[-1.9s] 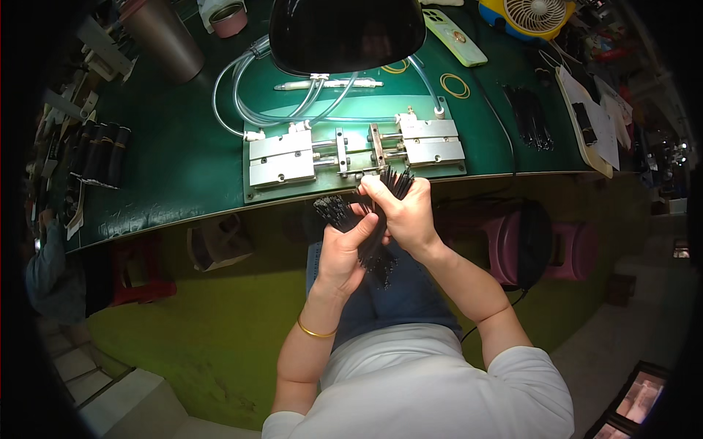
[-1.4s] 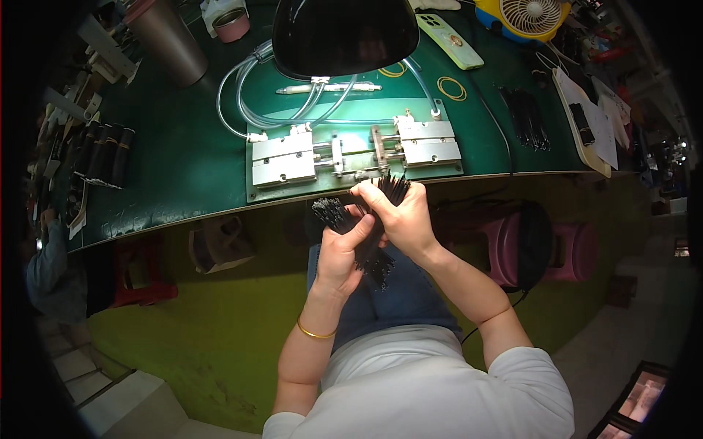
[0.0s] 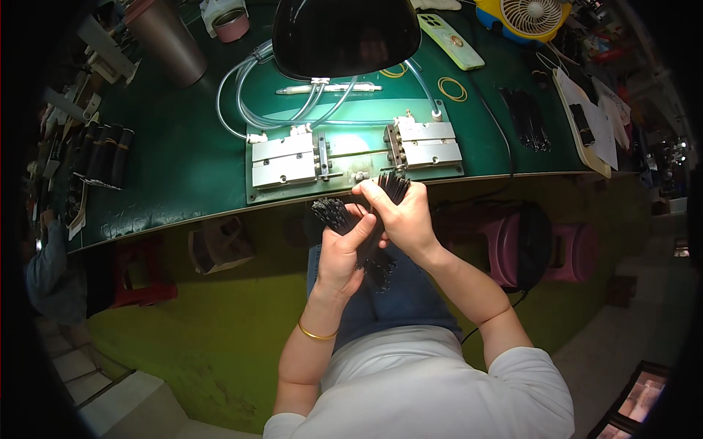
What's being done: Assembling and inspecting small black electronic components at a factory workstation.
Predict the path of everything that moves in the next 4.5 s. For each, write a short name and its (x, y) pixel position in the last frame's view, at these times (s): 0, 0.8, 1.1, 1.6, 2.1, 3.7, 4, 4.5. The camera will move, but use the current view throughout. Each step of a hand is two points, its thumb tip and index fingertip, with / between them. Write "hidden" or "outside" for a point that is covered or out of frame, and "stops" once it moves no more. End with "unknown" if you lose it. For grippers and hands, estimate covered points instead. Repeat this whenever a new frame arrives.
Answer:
bundle of thin black wires: (342, 222) (343, 221) (343, 222) (343, 219) (340, 228) (344, 219) (356, 282) (383, 323)
bundle of thin black wires: (390, 194) (388, 193) (390, 197) (391, 191) (390, 202) (391, 196) (482, 170) (515, 116)
left hand: (370, 215)/(369, 218) (374, 212)/(375, 213) (372, 213)/(372, 215) (373, 211)/(372, 212) (367, 221)/(370, 216) (377, 209)/(382, 210) (361, 256)/(368, 259) (394, 315)/(393, 315)
right hand: (365, 184)/(357, 195) (363, 188)/(360, 202) (365, 188)/(358, 198) (366, 180)/(360, 194) (365, 190)/(359, 202) (371, 182)/(367, 196) (469, 138)/(465, 156) (498, 102)/(515, 93)

